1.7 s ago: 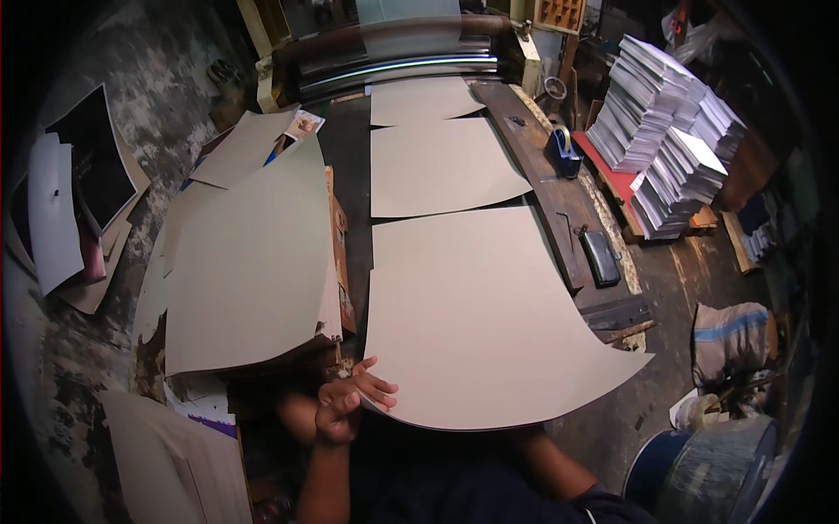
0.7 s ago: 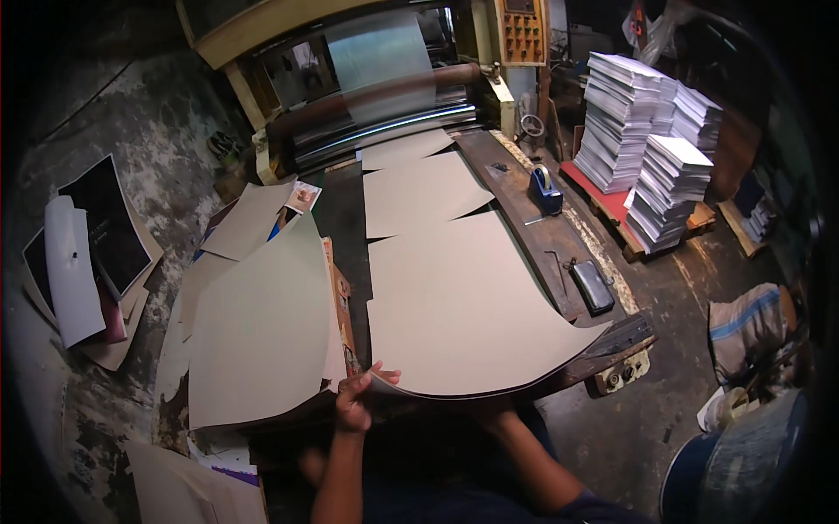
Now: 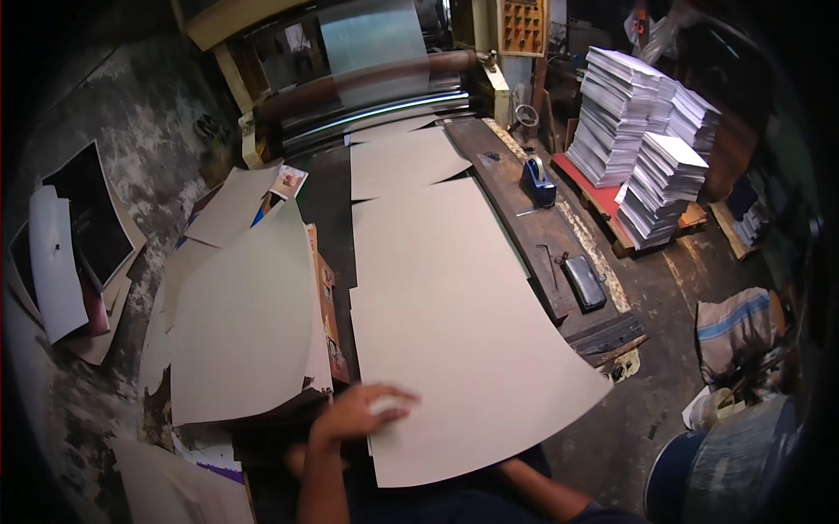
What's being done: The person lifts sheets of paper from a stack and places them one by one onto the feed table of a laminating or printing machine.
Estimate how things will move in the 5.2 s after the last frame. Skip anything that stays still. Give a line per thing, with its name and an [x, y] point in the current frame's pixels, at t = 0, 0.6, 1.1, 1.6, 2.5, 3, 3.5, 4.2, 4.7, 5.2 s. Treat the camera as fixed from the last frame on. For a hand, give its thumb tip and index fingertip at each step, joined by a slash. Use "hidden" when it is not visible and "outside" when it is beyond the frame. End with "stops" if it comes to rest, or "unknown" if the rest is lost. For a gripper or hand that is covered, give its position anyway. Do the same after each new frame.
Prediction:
beige paper sheet: [426, 236] [423, 216] [425, 195] [388, 134] stops
beige paper sheet: [459, 380] [486, 318] [459, 280] [422, 271] [403, 222] [403, 222] [426, 201] [380, 163] stops
beige paper sheet: [243, 325] [243, 325] [243, 325] [243, 325] [423, 342] [473, 396] [474, 340] [448, 304] [433, 268] [386, 156]
beige paper sheet: hidden hidden hidden hidden [241, 315] [241, 315] [241, 315] [241, 315] [241, 315] [447, 348]
left hand: [411, 404]/[416, 393] [366, 236]/[355, 248] [390, 174]/[375, 173] [337, 224]/[326, 192] [357, 454]/[355, 442] [386, 472]/[399, 422] [370, 223]/[346, 232] [361, 143]/[345, 141] [294, 316]/[274, 289] [312, 385]/[296, 356]
right hand: [473, 419]/[460, 418] [467, 416]/[452, 418] [465, 400]/[450, 402] [451, 370]/[441, 369] [473, 440]/[463, 446] [480, 448]/[468, 451] [470, 386]/[458, 387] [481, 367]/[470, 366] [456, 336]/[450, 336] [481, 410]/[471, 418]

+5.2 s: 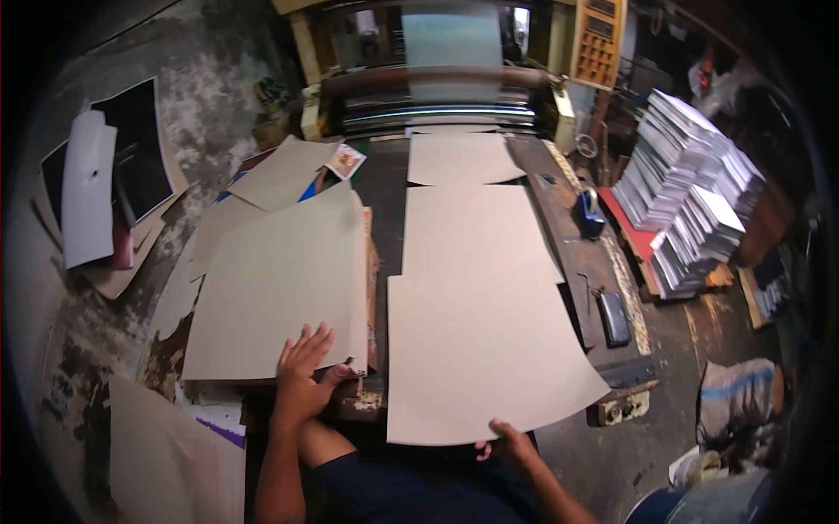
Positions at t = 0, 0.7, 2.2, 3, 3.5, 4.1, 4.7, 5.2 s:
beige paper sheet: [478, 354] [478, 324] [456, 147] stops
beige paper sheet: [282, 286] [243, 308] [488, 390] [473, 349] [440, 357] [440, 357] [440, 357] [469, 215]
bundle of beige paper sheets: [173, 458] [173, 458] [181, 463] [163, 489] [183, 513] [223, 486] [268, 289] [276, 286]
left hand: [346, 365]/[333, 334] [299, 325]/[314, 335] [159, 468]/[148, 466] [208, 520]/[216, 499] outside outside [199, 355]/[207, 352] [344, 398]/[301, 331]
right hand: [496, 419]/[483, 425] [518, 384]/[498, 391] [493, 461]/[476, 469] [520, 401]/[500, 405] [353, 432]/[336, 429] [234, 463]/[230, 456] [315, 256]/[331, 272] [401, 238]/[406, 217]

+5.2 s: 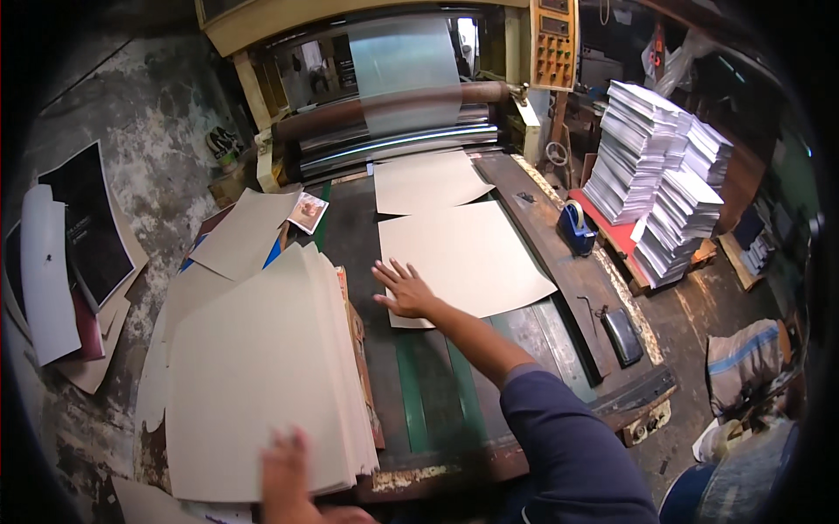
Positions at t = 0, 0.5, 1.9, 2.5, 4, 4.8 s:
beige paper sheet: [459, 259] [457, 240] [455, 179] [455, 179] [455, 179] hidden
beige paper sheet: [249, 380] [266, 367] [475, 292] [426, 176] stops
beige paper sheet: hidden hidden [249, 374] [375, 337] [442, 202] [442, 202]
beige paper sheet: hidden hidden hidden hidden [344, 325] [504, 420]
left hand: [366, 504]/[300, 439] [318, 483]/[314, 456] [309, 455]/[317, 438] [391, 505]/[380, 482] [337, 512]/[352, 483] [331, 467]/[324, 433]
right hand: [387, 294]/[388, 268] [467, 257]/[470, 256] [472, 341]/[462, 351] [486, 376]/[450, 378] [509, 409]/[472, 402] [520, 497]/[506, 506]

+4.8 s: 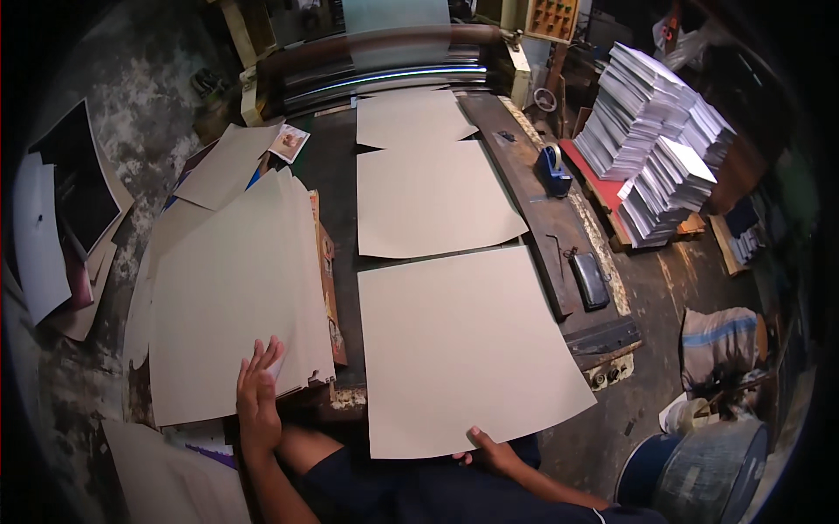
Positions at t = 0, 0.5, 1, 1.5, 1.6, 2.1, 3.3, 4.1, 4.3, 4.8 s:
beige paper sheet: [459, 347] [398, 332] [438, 119] stops
beige paper sheet: [229, 304] [204, 333] [274, 319] [446, 325] [447, 329] [455, 350] [451, 293] [473, 253] [472, 207] [472, 207]
beige paper sheet: hidden hidden hidden [223, 310] [223, 310] [223, 310] [223, 304] [215, 305] [221, 282] [419, 315]
left hand: [278, 373]/[277, 344] [296, 353]/[287, 342] [359, 409]/[351, 393] [339, 406]/[275, 318] [337, 411]/[275, 327] [290, 384]/[285, 347] [267, 365]/[273, 353] [237, 366]/[248, 357] [254, 381]/[263, 368] [338, 423]/[289, 351]
right hand: [470, 427]/[458, 436] [491, 362]/[470, 370] [512, 345]/[487, 332] [490, 383]/[481, 391] [485, 395]/[477, 403] [481, 417]/[469, 427] [458, 379]/[458, 367] [471, 275]/[480, 251] [470, 278]/[472, 267] [456, 379]/[444, 385]

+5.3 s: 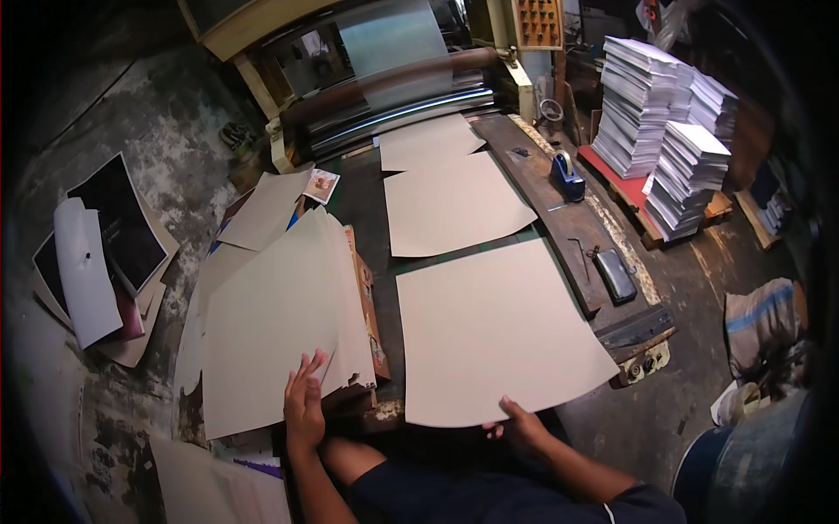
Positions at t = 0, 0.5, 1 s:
beige paper sheet: [492, 334] [481, 288] [463, 295]
left hand: [322, 379]/[323, 355] [324, 366]/[326, 358] [339, 369]/[332, 357]
right hand: [504, 397]/[489, 408] [498, 346]/[489, 355] [630, 472]/[534, 503]

